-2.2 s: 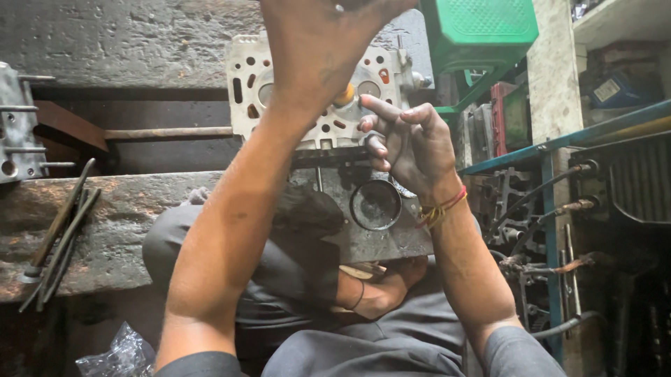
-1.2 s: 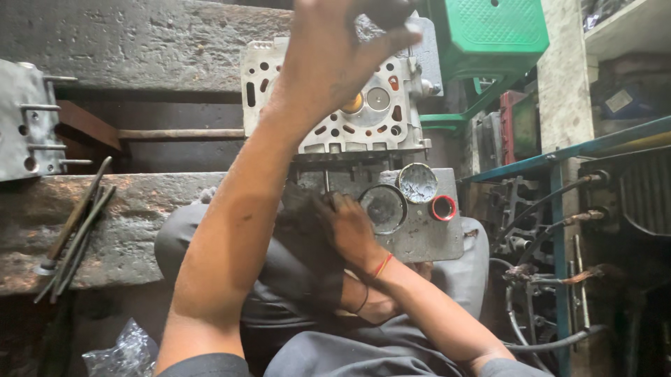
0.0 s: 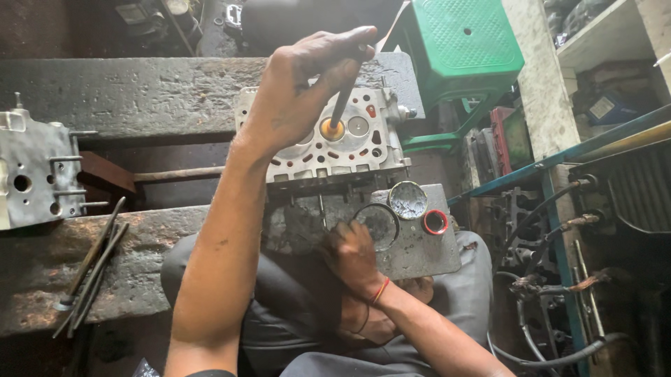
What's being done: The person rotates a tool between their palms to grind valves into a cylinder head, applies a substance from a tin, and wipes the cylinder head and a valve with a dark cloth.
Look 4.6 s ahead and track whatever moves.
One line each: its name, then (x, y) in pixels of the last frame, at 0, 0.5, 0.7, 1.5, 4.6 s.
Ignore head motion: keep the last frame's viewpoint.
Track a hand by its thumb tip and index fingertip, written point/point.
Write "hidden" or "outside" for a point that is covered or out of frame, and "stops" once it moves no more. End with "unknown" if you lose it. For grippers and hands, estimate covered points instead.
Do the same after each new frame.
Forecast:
black valve lapping stick with orange suction cup: (342, 101) (334, 98) (332, 89) (339, 101) hidden
left hand: (357, 67)/(369, 25) (357, 42)/(331, 36) (353, 102)/(344, 86) (376, 55)/(370, 40) unknown
right hand: (319, 249)/(325, 239) (304, 307)/(300, 276) (368, 332)/(364, 311) (445, 226)/(443, 235) (380, 170)/(357, 137)

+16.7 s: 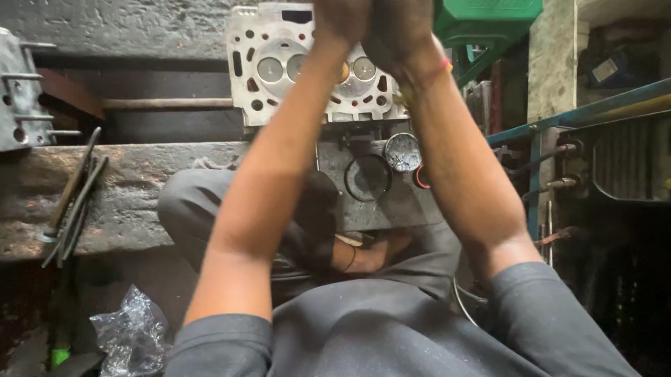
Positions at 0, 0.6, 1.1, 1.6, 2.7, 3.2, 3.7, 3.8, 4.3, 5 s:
black valve lapping stick with orange suction cup: hidden (346, 49) (350, 36) (344, 35) (318, 29) (318, 29) (318, 29) (318, 29) (324, 28) (338, 46)
dark cloth: (319, 195) (319, 195) (294, 173) (292, 179) (305, 186) stops

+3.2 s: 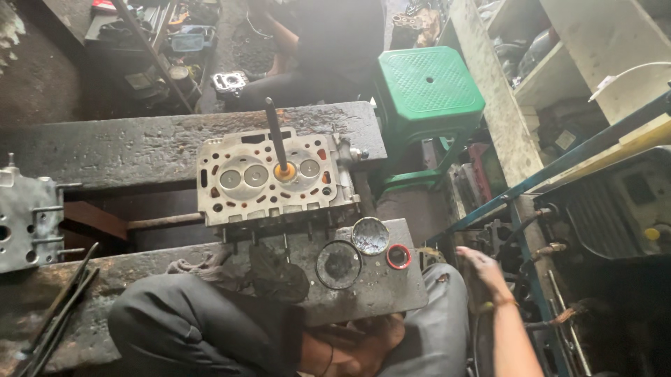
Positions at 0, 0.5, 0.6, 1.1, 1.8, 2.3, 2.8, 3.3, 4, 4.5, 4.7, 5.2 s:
black valve lapping stick with orange suction cup: (277, 140) (277, 140) (277, 140) (284, 138) (299, 150) (288, 146) (288, 145) (299, 157) (300, 167) (313, 133) (305, 146) (287, 147)
left hand: (155, 341)/(125, 335) (155, 338)/(124, 330) (157, 315)/(125, 303) (296, 97)/(301, 67) (303, 130)/(310, 120) (301, 111)/(276, 104) (289, 105)/(279, 94) (311, 113)/(308, 107) (316, 128)/(318, 116) (313, 143)/(312, 118) (304, 128)/(315, 99) (282, 98)/(263, 101)
right hand: (458, 251)/(454, 246) (462, 314)/(445, 312) (455, 321)/(448, 321) (431, 253)/(448, 254) (425, 263)/(439, 267) (426, 261)/(439, 264) (427, 262)/(440, 266) (431, 263)/(442, 273) (428, 267)/(438, 276) (428, 259)/(446, 263) stops

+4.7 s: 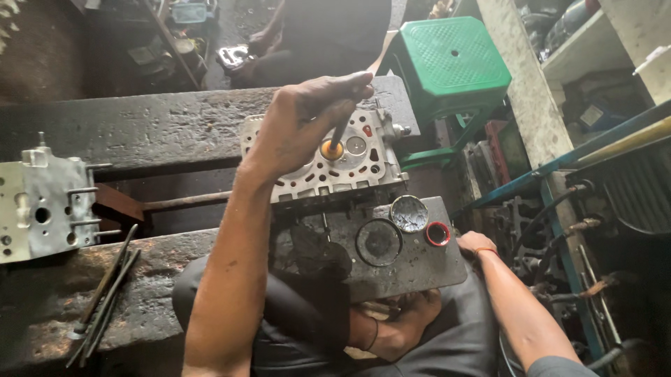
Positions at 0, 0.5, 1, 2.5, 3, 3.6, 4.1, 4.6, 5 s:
black valve lapping stick with orange suction cup: (341, 124) (324, 123) (332, 123) (338, 124) (337, 146) (335, 124) (339, 132) (338, 131) (336, 139)
left hand: (352, 104)/(363, 73) (328, 71)/(305, 75) (345, 78)/(338, 74) (361, 88)/(344, 80) (373, 96)/(368, 91) (360, 83)/(338, 81) (362, 112)/(365, 103) (363, 106)/(362, 97) (379, 106)/(364, 98)

